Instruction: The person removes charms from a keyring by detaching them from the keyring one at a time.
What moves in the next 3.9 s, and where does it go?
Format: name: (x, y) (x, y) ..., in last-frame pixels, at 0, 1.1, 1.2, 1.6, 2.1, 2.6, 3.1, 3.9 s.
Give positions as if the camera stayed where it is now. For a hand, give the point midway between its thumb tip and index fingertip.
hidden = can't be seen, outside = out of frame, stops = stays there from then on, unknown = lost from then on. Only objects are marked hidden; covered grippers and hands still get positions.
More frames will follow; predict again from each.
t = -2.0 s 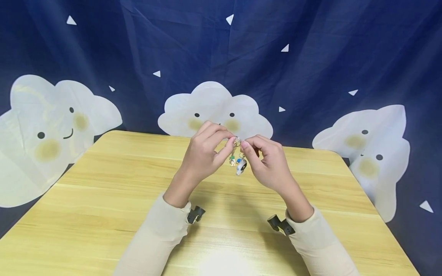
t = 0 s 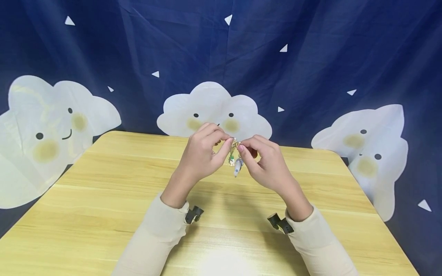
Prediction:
right hand: (239, 150) (238, 151) (238, 150) (238, 151) (239, 150) (239, 151) (239, 151) (233, 158)

